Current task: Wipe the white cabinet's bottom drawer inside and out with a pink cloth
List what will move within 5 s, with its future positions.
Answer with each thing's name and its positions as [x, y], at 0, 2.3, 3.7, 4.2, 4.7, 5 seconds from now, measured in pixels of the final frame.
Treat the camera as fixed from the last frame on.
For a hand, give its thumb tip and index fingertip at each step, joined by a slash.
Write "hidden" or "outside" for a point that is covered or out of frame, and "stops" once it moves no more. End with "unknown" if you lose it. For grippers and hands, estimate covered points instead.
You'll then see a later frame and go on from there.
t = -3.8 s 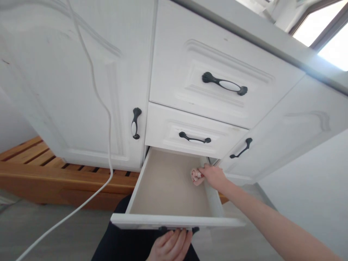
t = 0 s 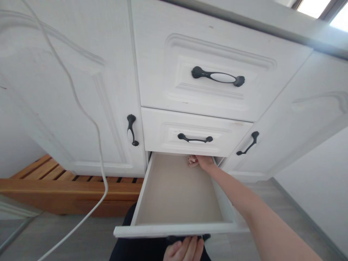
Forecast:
pink cloth: [192, 160] [129, 201] hidden [213, 233] [151, 158] [145, 157]
white bottom drawer with black handle: [184, 226] [186, 227] [188, 199] [186, 165] stops
left hand: [198, 243]/[201, 242] [197, 248]/[202, 245] [190, 219]/[199, 214] [185, 180]/[194, 171] unknown
right hand: [191, 161]/[192, 157] [136, 220]/[129, 209] unknown

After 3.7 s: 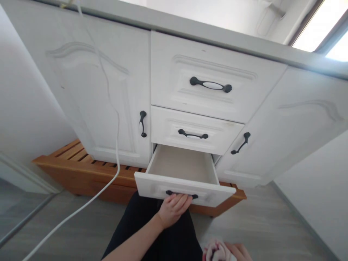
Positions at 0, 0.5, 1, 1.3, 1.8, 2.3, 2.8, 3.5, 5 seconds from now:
pink cloth: hidden [199, 212] [154, 147] [149, 147] [218, 161] [164, 151] [155, 158] [202, 171] [152, 171]
white bottom drawer with black handle: [183, 188] [184, 160] stops
left hand: [183, 205]/[190, 200] [181, 173]/[190, 165] unknown

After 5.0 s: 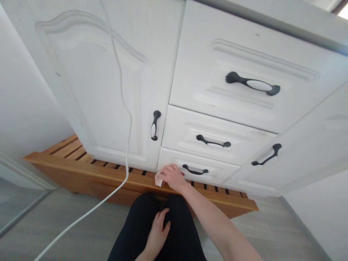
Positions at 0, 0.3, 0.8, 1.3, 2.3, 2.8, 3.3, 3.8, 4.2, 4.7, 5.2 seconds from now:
pink cloth: [160, 178] [155, 164] [174, 177] [212, 183] hidden hidden [234, 252] outside outside outside outside
left hand: [167, 222]/[168, 211] [167, 218]/[168, 210] [167, 218]/[167, 211] [167, 220]/[167, 212] [173, 223]/[178, 208] [212, 173]/[217, 160] [234, 251]/[226, 232] unknown
right hand: [162, 177]/[159, 176] [159, 167]/[154, 165] [176, 181]/[173, 181] [211, 187]/[209, 186] unknown

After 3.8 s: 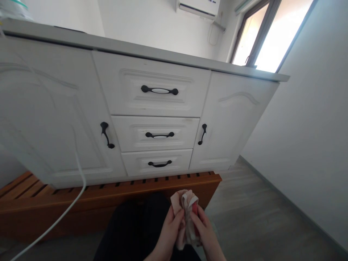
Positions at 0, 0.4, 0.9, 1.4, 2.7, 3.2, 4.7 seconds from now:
pink cloth: [185, 214] [193, 219] [196, 239] [184, 241] [164, 215] [161, 207] [146, 231]
right hand: [190, 214]/[188, 204] [200, 216]/[199, 214] [203, 230]/[203, 230] [188, 239]/[186, 216] [169, 200]/[167, 209] [172, 189]/[168, 195] [152, 223]/[145, 219]

